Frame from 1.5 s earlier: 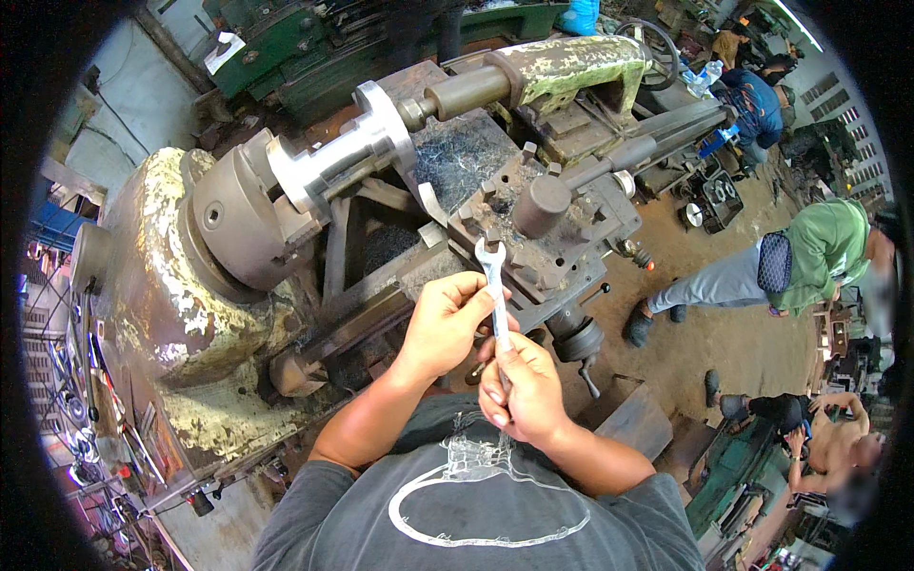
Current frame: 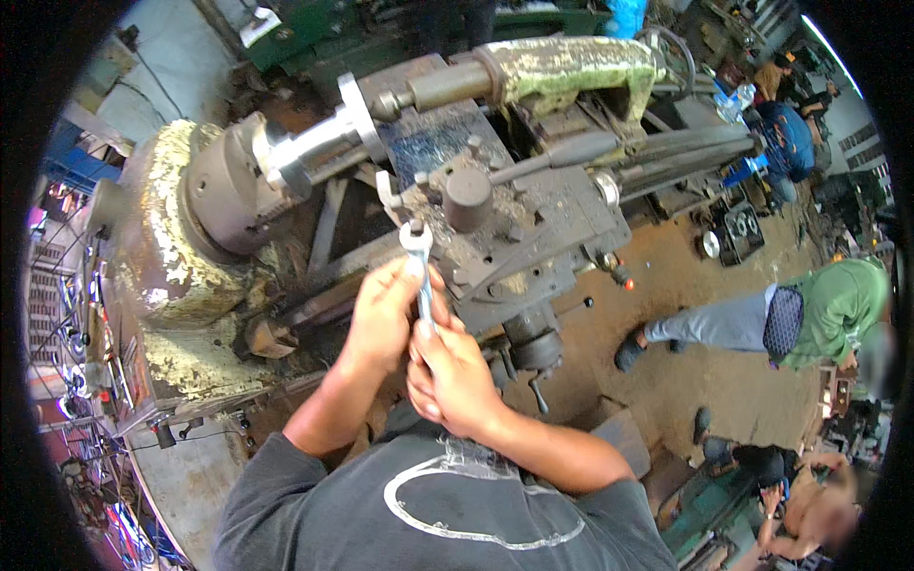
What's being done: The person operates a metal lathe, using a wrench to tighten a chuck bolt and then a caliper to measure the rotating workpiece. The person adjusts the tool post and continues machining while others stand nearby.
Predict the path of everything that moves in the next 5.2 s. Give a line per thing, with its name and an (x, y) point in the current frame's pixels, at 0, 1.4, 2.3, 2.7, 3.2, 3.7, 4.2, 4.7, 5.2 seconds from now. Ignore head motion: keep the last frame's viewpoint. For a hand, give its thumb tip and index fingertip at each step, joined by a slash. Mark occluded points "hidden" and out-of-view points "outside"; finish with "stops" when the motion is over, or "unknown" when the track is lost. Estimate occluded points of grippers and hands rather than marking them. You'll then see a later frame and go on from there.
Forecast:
silver combination wrench: (424, 293) (406, 256) (389, 301) (169, 394) (92, 339) (101, 372) stops
small red and steel tool bit: hidden hidden (135, 382) (135, 382) (135, 382) (137, 380) (125, 373) (111, 394) (120, 395)
left hand: (416, 261)/(436, 283) (416, 232)/(429, 259) (411, 247)/(430, 271) (170, 390)/(179, 384) (88, 333)/(81, 320) (138, 370)/(137, 371) (131, 370)/(133, 373) (119, 391)/(121, 384) (130, 394)/(130, 389)

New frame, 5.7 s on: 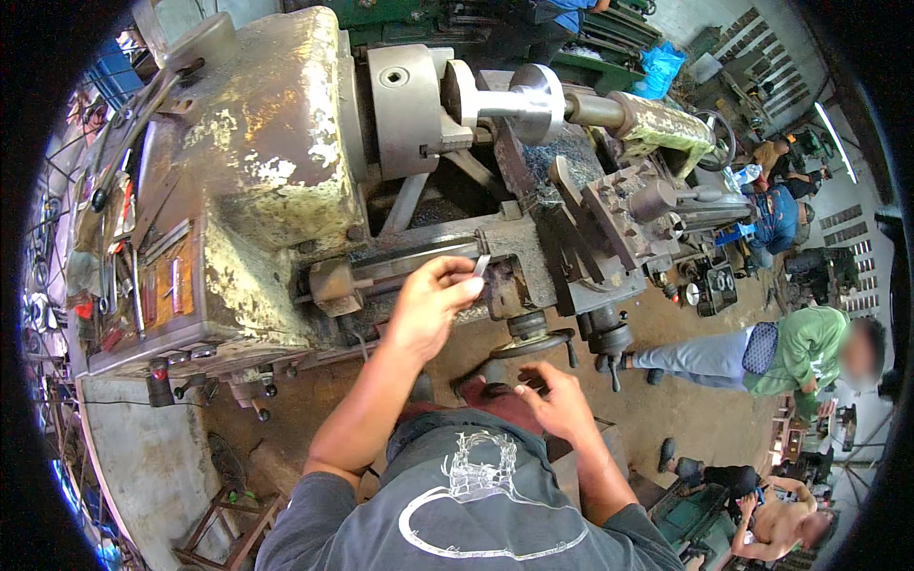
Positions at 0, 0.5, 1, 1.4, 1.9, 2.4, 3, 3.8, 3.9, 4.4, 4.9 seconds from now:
small red and steel tool bit: (480, 268) (661, 212) (598, 137) (556, 153) (553, 155) (553, 158) (551, 160) (565, 146) (572, 144) (559, 154) (560, 151)
lathe carriage handwheel: (531, 344) (531, 344) (531, 344) (531, 344) (531, 344) (531, 344) (531, 344) (518, 375) stops
left hand: (475, 281)/(471, 267) (652, 229)/(639, 204) (535, 198)/(530, 195) (533, 203)/(524, 192) (536, 204)/(532, 193) (536, 204)/(533, 194) (537, 198)/(536, 190) (489, 357)/(497, 359) (499, 372)/(501, 370) (490, 356)/(494, 361) (486, 362)/(495, 367)
right hand: (520, 388)/(526, 370) (661, 228)/(656, 210) (594, 139)/(596, 143) (553, 154)/(554, 159) (550, 156)/(553, 163) (554, 159)/(557, 166) (550, 159)/(555, 166) (566, 146)/(570, 151) (572, 143)/(576, 148) (560, 153)/(560, 159) (560, 151)/(564, 154)

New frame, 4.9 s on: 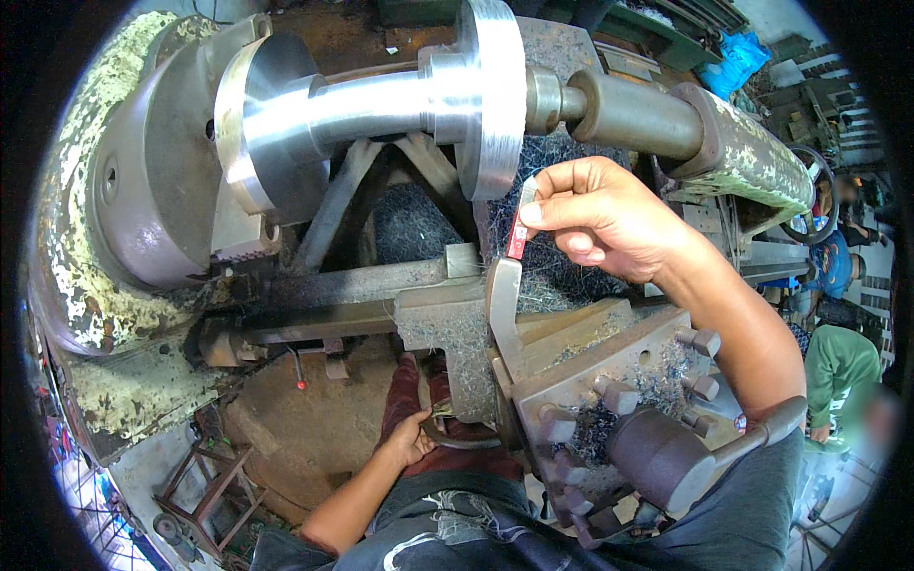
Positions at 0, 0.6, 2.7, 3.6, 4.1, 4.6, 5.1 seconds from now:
silver combination wrench: hidden hidden hidden hidden hidden (371, 386) (434, 239)
small red and steel tool bit: (521, 220) (521, 222) (800, 328) (773, 294) (774, 312) (411, 408) outside
left hand: (427, 407)/(436, 416) (424, 426)/(428, 423) (481, 278)/(496, 272) (63, 374)/(58, 363) unknown
right hand: (528, 213)/(538, 218) (524, 220)/(530, 220) (803, 346)/(799, 319) (778, 304)/(785, 285) (778, 313)/(783, 302) (399, 420)/(429, 383) outside/(575, 560)

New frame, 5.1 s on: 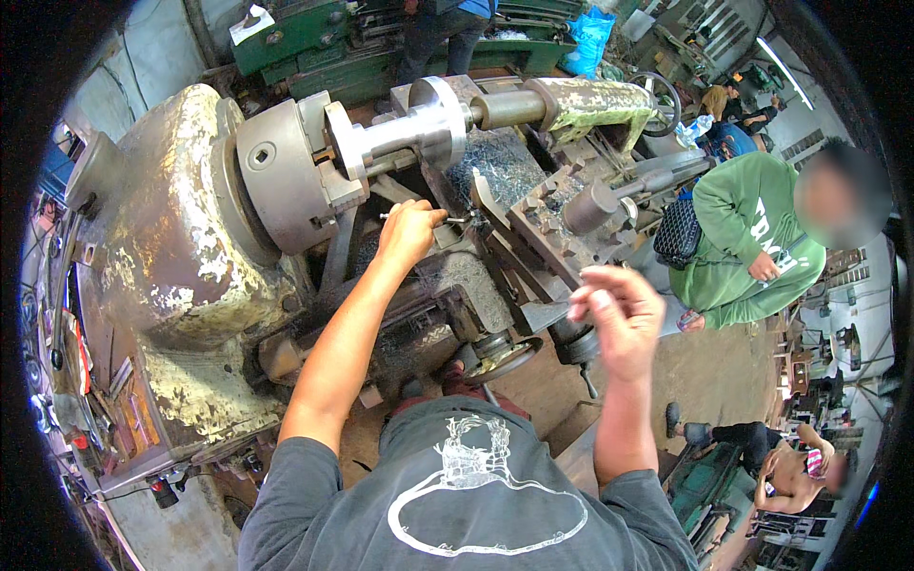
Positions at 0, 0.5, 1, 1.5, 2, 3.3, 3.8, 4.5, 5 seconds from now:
silver combination wrench: (426, 218) (435, 226) (435, 213) (435, 211) (467, 243) (430, 212) (423, 225) (451, 245) (444, 237)
small red and steel tool bit: (586, 293) (628, 154) (618, 150) (618, 151) (616, 151) (612, 152) hidden hidden hidden
left hand: (429, 226)/(442, 215) (432, 234)/(442, 221) (432, 223)/(445, 209) (435, 220)/(445, 210) (471, 252)/(455, 233) (446, 224)/(464, 208) (459, 219)/(458, 212) (465, 240)/(461, 212) (468, 221)/(464, 217)
right hand: (588, 291)/(585, 268) (624, 152)/(628, 145) (614, 148)/(617, 145) (618, 148)/(618, 145) (615, 149)/(615, 148) (613, 149)/(611, 151) (606, 148)/(605, 148) (604, 148)/(604, 149) (612, 151)/(611, 154)

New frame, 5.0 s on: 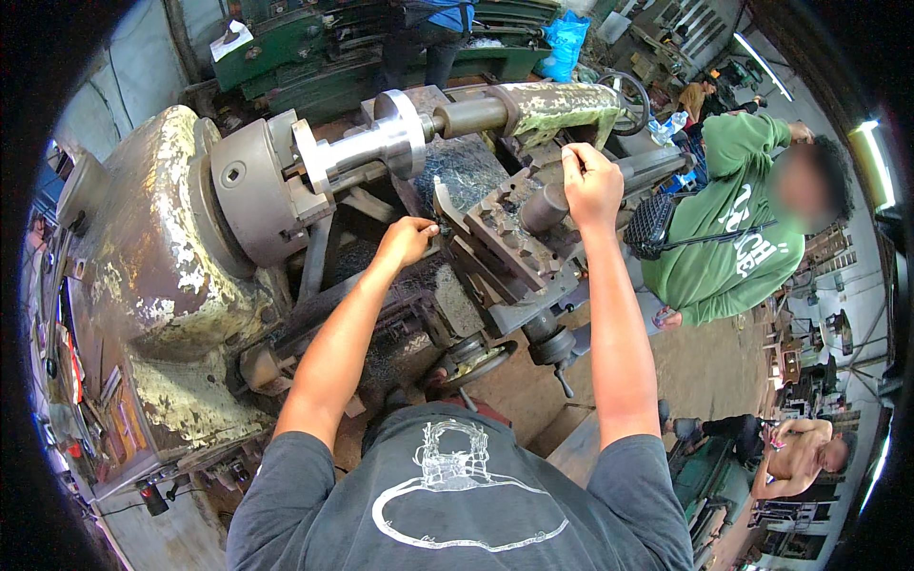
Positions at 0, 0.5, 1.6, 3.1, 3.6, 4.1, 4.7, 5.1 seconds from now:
silver combination wrench: (414, 246) (399, 219) (429, 256) (407, 213) (405, 228) (432, 255) (403, 238) (381, 236)
left hand: (436, 228)/(433, 225) (431, 222)/(431, 218) (438, 238)/(431, 217) (432, 224)/(428, 226) (433, 224)/(429, 220) (437, 235)/(431, 221) (429, 227)/(429, 221) (419, 236)/(416, 228)

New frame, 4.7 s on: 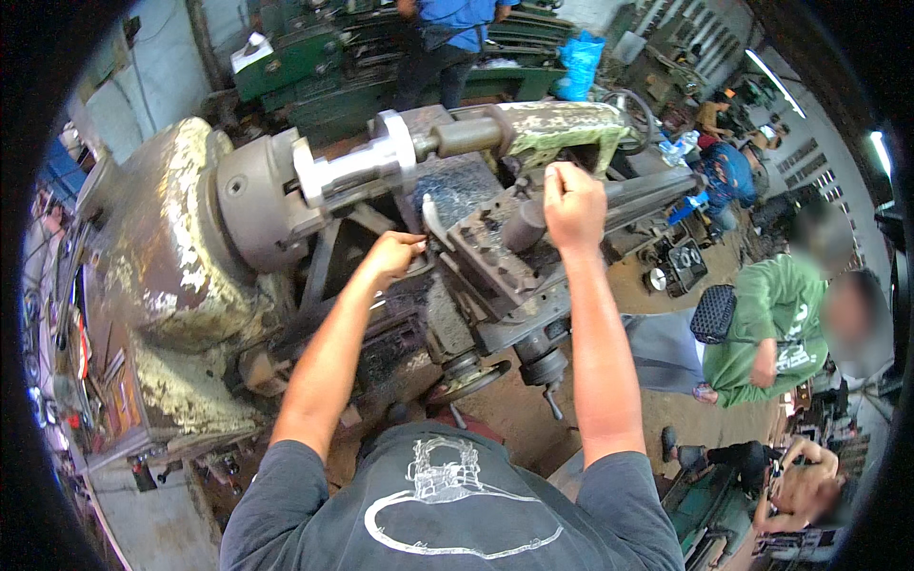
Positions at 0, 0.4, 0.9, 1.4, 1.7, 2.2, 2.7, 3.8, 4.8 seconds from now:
silver combination wrench: (400, 254) (379, 251) (419, 261) (430, 274) (420, 270) (408, 275) (392, 250) (391, 255) (410, 265)

